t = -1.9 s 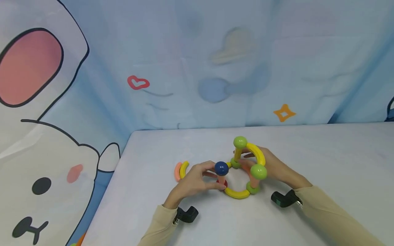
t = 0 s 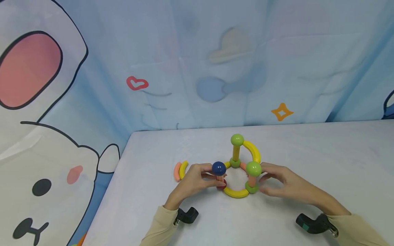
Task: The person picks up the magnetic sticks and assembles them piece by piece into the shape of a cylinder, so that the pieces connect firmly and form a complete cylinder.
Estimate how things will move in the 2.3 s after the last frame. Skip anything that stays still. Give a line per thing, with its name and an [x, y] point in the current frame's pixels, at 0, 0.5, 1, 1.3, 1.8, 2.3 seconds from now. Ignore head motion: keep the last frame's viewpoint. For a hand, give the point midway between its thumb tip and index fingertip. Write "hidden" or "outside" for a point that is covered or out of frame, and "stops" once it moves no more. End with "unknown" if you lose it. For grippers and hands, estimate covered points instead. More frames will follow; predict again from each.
right hand: [262, 178] [261, 185] [260, 185] [261, 184] [267, 148] unknown

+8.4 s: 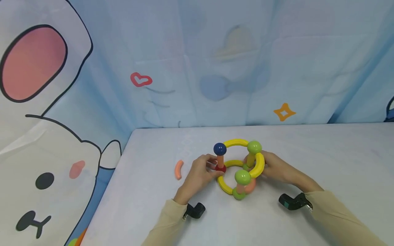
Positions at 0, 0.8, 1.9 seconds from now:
yellow curved magnetic stick: [236, 142] [245, 143] [253, 147]
right hand: [257, 165] [260, 173] unknown

